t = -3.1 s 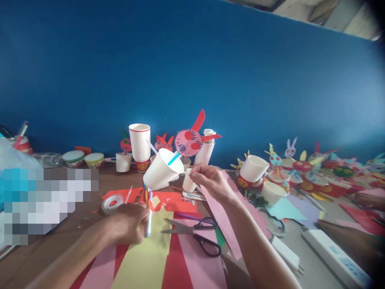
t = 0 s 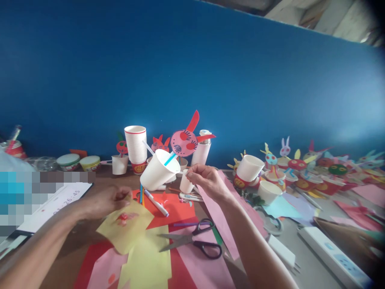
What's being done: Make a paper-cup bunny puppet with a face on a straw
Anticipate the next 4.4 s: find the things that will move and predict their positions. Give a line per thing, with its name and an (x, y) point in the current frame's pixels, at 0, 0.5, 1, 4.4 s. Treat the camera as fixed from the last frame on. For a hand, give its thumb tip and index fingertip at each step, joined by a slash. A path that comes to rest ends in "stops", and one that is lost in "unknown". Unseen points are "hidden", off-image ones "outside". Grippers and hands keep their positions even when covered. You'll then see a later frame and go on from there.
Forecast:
paper-cup bunny puppet with pink face on a blue straw: (160, 169) (160, 169) (159, 170) (149, 185)
yellow paper sheet: (125, 226) (141, 226) stops
small pink-and-red paper cutout: (123, 218) (135, 285) (135, 285) hidden
left hand: (131, 202)/(124, 206) (143, 218)/(140, 222) (139, 211)/(133, 212) unknown
right hand: (188, 174)/(189, 179) (188, 174)/(189, 178) (188, 174)/(188, 179) (176, 185)/(177, 188)

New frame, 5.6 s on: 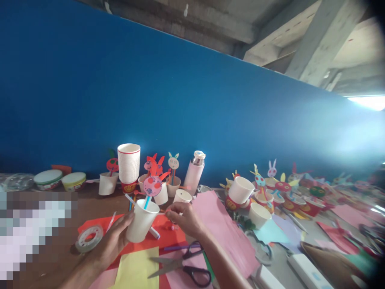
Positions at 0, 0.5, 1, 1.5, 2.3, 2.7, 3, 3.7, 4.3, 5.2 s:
paper-cup bunny puppet with pink face on a blue straw: (143, 219) (143, 219) (139, 216) (121, 203) (121, 203) (122, 204) (122, 204) (125, 206) (127, 208) (133, 213)
left hand: (135, 214)/(143, 207) (135, 214)/(142, 209) (130, 212)/(135, 205) (111, 200)/(120, 194) (110, 201)/(120, 195) (112, 202)/(122, 193) (113, 201)/(122, 193) (116, 206)/(122, 196) (121, 206)/(128, 197) (126, 213)/(130, 202)
right hand: (168, 213)/(168, 217) (170, 215)/(165, 213) (176, 207)/(171, 210) (182, 209)/(177, 213) (192, 207)/(188, 210) (197, 220)/(199, 215) (211, 209)/(210, 211) (217, 230)/(215, 234) (215, 240)/(211, 243) (211, 238)/(208, 237)

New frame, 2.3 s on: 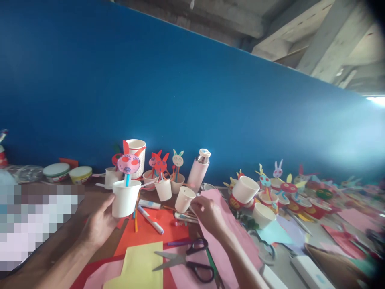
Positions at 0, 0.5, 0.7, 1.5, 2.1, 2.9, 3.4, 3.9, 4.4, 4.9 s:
paper-cup bunny puppet with pink face on a blue straw: (126, 197) (127, 199) (128, 199) (130, 200) (132, 203) (138, 208) (135, 208) (142, 206) (154, 206) (169, 209)
left hand: (116, 196)/(125, 190) (117, 196)/(127, 188) (119, 196)/(128, 188) (122, 200)/(127, 191) (126, 201)/(133, 192) (131, 208)/(134, 197) (126, 206)/(127, 197) (135, 204)/(138, 198) (139, 208)/(146, 199) (135, 203)/(140, 199)
right hand: (196, 204)/(192, 207) (200, 217)/(202, 212) (215, 207)/(213, 209) (220, 228)/(218, 232) (217, 238)/(214, 240) (215, 235)/(211, 234) (161, 207)/(158, 208) (160, 210)/(158, 211) (154, 223)/(151, 224) (169, 225)/(166, 229)

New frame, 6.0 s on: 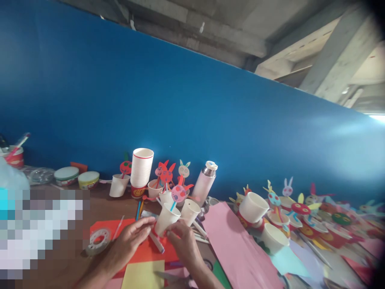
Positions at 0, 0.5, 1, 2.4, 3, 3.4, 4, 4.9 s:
paper-cup bunny puppet with pink face on a blue straw: (168, 218) (171, 221) (173, 221) (176, 223) stops
small pink-and-red paper cutout: hidden hidden hidden (143, 238) (141, 244) (144, 243) (142, 250) (140, 266)
left hand: (151, 226)/(156, 220) (158, 234)/(165, 226) (161, 233)/(167, 226) (141, 236)/(144, 239) (143, 242)/(143, 243) (144, 244)/(143, 245) (139, 237)/(137, 245) (141, 234)/(141, 238)
right hand: (169, 233)/(164, 234) (179, 234)/(172, 237) (186, 231)/(181, 235) (151, 240)/(148, 239) (144, 244)/(145, 241) (151, 241)/(147, 243) (151, 251)/(142, 251) (150, 252)/(141, 259)

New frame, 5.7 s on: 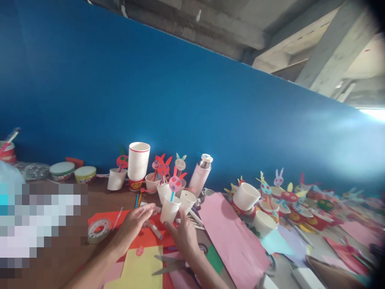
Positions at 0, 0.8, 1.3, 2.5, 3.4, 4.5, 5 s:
paper-cup bunny puppet with pink face on a blue straw: (170, 210) (158, 216) (147, 228) (129, 212) (129, 214) (129, 214) (141, 226)
white marker with light-blue band: (155, 209) (155, 209) (155, 209) (155, 209) (155, 209) (161, 215) (164, 218)
left hand: (154, 207)/(157, 205) (148, 212)/(156, 200) (143, 217)/(158, 211) (122, 200)/(136, 188) (124, 200)/(135, 190) (124, 201)/(136, 190) (137, 209)/(146, 196)
right hand: (169, 223)/(175, 211) (158, 236)/(161, 221) (147, 249)/(150, 228) (163, 221)/(159, 226) (163, 223)/(162, 227) unknown

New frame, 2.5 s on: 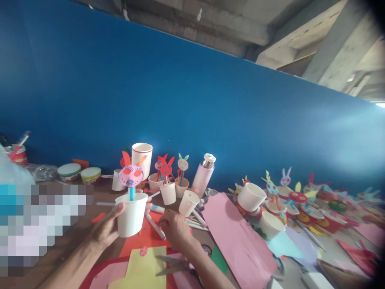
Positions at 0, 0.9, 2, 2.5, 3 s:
paper-cup bunny puppet with pink face on a blue straw: (131, 213) (131, 214) (132, 214) (142, 226) (135, 225)
white marker with light-blue band: (156, 209) (156, 209) (162, 215) (165, 219) (163, 216)
left hand: (124, 200)/(139, 189) (126, 200)/(138, 190) (126, 201)/(138, 191) (139, 210)/(148, 196) (133, 206)/(148, 195)

